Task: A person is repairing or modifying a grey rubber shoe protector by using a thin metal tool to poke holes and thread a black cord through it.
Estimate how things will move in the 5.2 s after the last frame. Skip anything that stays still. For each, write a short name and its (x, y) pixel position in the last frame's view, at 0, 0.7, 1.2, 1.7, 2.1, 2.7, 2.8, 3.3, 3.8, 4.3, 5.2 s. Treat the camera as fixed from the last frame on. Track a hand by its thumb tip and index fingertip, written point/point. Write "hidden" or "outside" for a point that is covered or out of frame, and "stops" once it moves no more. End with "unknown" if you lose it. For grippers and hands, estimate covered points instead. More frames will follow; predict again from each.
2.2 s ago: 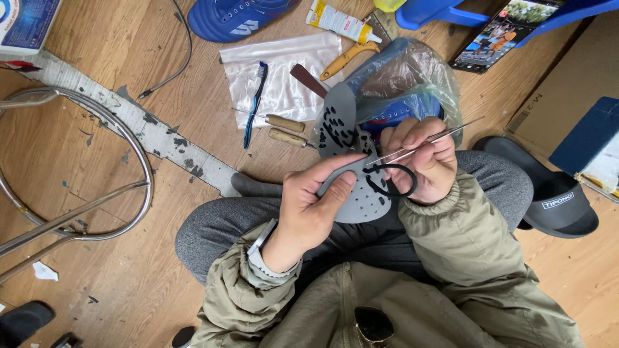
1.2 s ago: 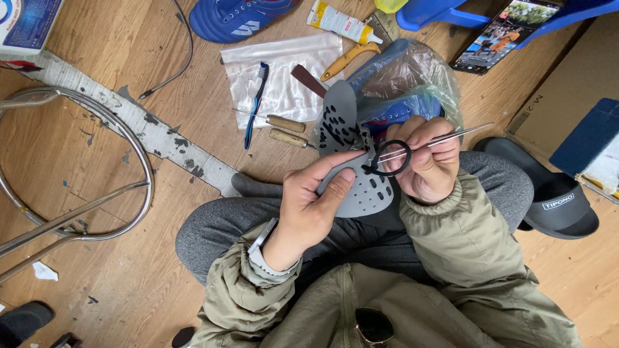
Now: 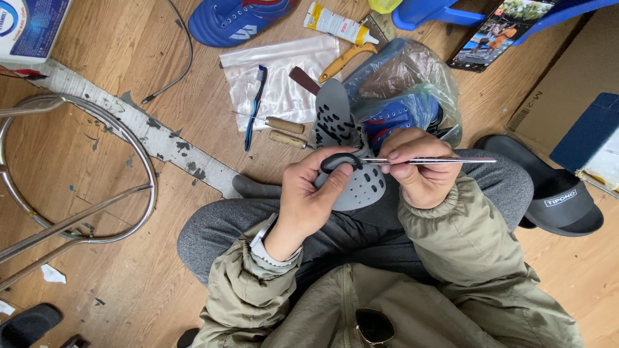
grey perforated rubber shoe protector: (345, 155) (350, 154) (347, 153) (346, 150) (347, 158) (336, 141) (334, 140) (338, 149) (347, 160) stops
thin metal tweezers: (427, 160) (435, 152) (433, 139) (440, 138) (411, 141) (394, 151) (391, 156) (446, 134) (422, 147) (417, 152) (417, 157)
black cord: (341, 162) (335, 164) (373, 150) (368, 151) (380, 156) (363, 155) (360, 156) (361, 166) stops
left hand: (348, 168)/(355, 154) (353, 172)/(350, 145) (360, 169)/(354, 156) (361, 167)/(356, 149) (359, 173)/(357, 158) (337, 156)/(339, 146) (335, 156)/(337, 146) (340, 159)/(339, 148) (343, 166)/(348, 152) stops
right hand: (395, 165)/(391, 160) (411, 159)/(404, 151) (425, 142)/(411, 139) (424, 142)/(415, 143) (396, 168)/(371, 113) (376, 159)/(378, 170) (373, 167)/(375, 175) (421, 152)/(412, 154) (407, 155)/(395, 148) (403, 160)/(390, 153) (405, 161)/(392, 156)

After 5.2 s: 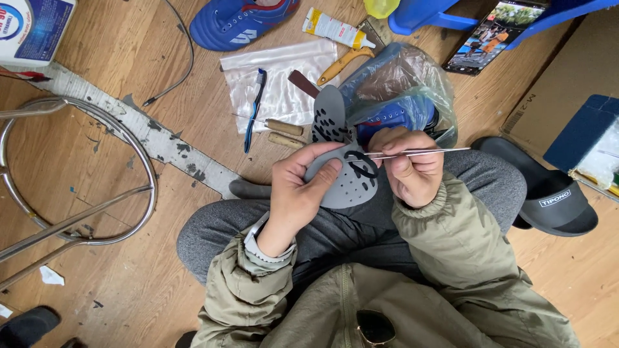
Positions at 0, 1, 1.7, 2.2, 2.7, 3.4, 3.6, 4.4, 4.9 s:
grey perforated rubber shoe protector: (339, 155) (341, 157) (344, 164) (329, 139) (326, 143) (332, 157) (336, 157) (337, 158) (336, 149)
thin metal tweezers: (411, 153) (414, 151) (412, 159) (394, 103) (387, 112) (400, 129) (402, 136) (401, 115) (447, 90)
black cord: (361, 164) (364, 165) (373, 174) (346, 108) (351, 124) (367, 135) (366, 142) (380, 129) (384, 118)
left hand: (340, 165)/(345, 149) (341, 165)/(348, 150) (347, 174)/(354, 159) (318, 131)/(324, 112) (319, 142)/(322, 124) (332, 154)/(337, 138) (330, 154)/(335, 135) (333, 157)/(341, 138) (326, 148)/(323, 117)
right hand: (400, 157)/(387, 152) (408, 157)/(390, 150) (406, 164)/(392, 163) (376, 108)/(365, 110) (378, 110)/(362, 118) (393, 128)/(380, 131) (389, 140)/(377, 138) (404, 111)/(390, 122) (444, 83)/(430, 83)

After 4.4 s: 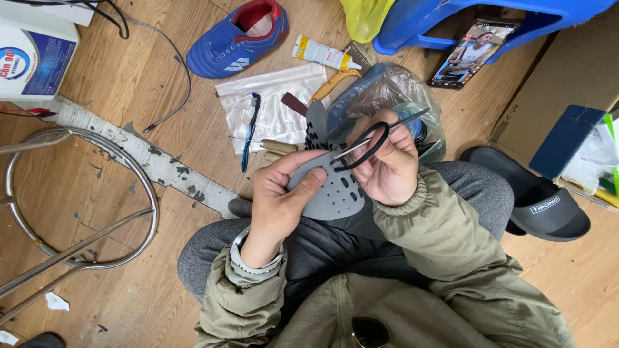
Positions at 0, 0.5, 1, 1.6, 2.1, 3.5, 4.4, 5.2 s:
grey perforated rubber shoe protector: (327, 174) (325, 166) (323, 161) (343, 146) (331, 142) (326, 149) (319, 142) (318, 141)
thin metal tweezers: (381, 133) (423, 110) (416, 175) (402, 125) (385, 129) (375, 177) (373, 189) (355, 195)
black cord: (364, 147) (369, 136) (315, 131) (337, 160) (340, 149) (335, 163) (325, 159) (325, 157)
left hand: (323, 173)/(330, 156) (316, 166)/(312, 137) (305, 159)/(298, 129) (342, 190)/(312, 127) (324, 161)/(327, 155) (314, 158)/(324, 163) (310, 153)/(318, 167) (310, 153)/(321, 162)
right hand: (383, 130)/(372, 140) (420, 104)/(408, 103) (402, 196)/(388, 194) (388, 128)/(384, 130) (380, 127)/(371, 132) (358, 171)/(357, 166) (344, 178)/(345, 173) (334, 187)/(332, 181)

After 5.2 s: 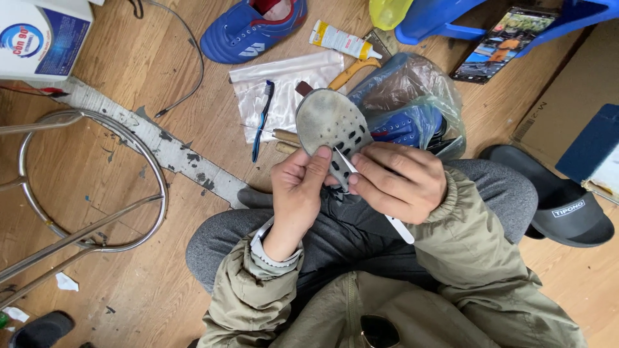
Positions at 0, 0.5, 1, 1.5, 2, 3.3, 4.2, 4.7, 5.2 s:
grey perforated rubber shoe protector: (334, 133) (335, 131) (334, 131) (331, 133) (331, 135) (327, 127) (326, 131) (296, 125) (314, 129)
thin metal tweezers: (373, 195) (383, 190) (367, 192) (386, 182) (398, 160) (389, 175) (369, 189) (340, 161) (340, 151)
black cord: (340, 151) (341, 150) (337, 148) (336, 148) (338, 144) (329, 138) (327, 148) (301, 138) (319, 142)
left hand: (324, 146)/(336, 156) (320, 147)/(334, 158) (318, 148)/(332, 158) (316, 149)/(330, 157) (321, 148)/(333, 156) (310, 144)/(322, 142) (322, 156)/(323, 154) (295, 144)/(294, 143) (317, 148)/(313, 144)
right hand: (351, 185)/(349, 179) (359, 173)/(358, 169) (349, 177)/(346, 179) (358, 170)/(358, 162) (372, 152)/(368, 149) (360, 167)/(361, 159) (347, 174)/(344, 170) (341, 167)/(336, 141) (358, 162)/(338, 141)

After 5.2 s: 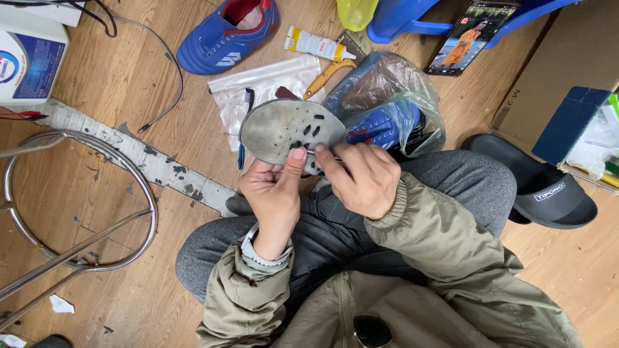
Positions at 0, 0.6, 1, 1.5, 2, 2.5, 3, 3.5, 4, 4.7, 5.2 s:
grey perforated rubber shoe protector: (293, 133) (300, 134) (303, 134) stops
thin metal tweezers: (315, 153) (329, 154) (320, 152) (338, 158) (341, 155) (327, 155) (346, 157) (319, 156) (322, 155) (339, 162) (318, 156)
left hand: (297, 152)/(293, 148) (301, 153)/(302, 155) (303, 155)/(305, 153) (301, 155)/(309, 163) (302, 154)/(311, 167) (302, 154)/(310, 162) (294, 154)/(302, 154) (295, 155)/(303, 155) (297, 156)/(306, 161) (294, 154)/(303, 156) (298, 154)/(307, 154)
right hand: (332, 161)/(313, 143) (327, 156)/(319, 148) (329, 153)/(316, 143) (335, 154)/(325, 152) (332, 151)/(327, 147) (330, 154)/(322, 147) (323, 154)/(320, 148) (322, 155)/(317, 151) (328, 155)/(323, 150) (331, 160)/(320, 152) (328, 156)/(316, 148)

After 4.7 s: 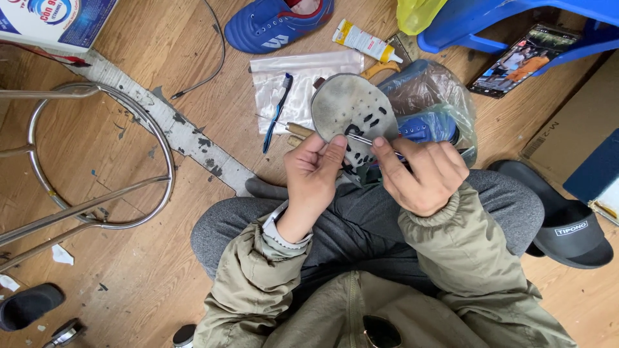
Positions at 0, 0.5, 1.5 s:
grey perforated rubber shoe protector: (356, 119) (358, 121) (329, 107)
thin metal tweezers: (392, 152) (369, 143) (495, 92)
black cord: (353, 130) (358, 131) (324, 111)
left hand: (341, 138)/(349, 142) (345, 138)/(353, 140) (312, 126)/(320, 119)
right hand: (384, 149)/(374, 139) (380, 145)/(369, 135) (489, 93)/(500, 98)

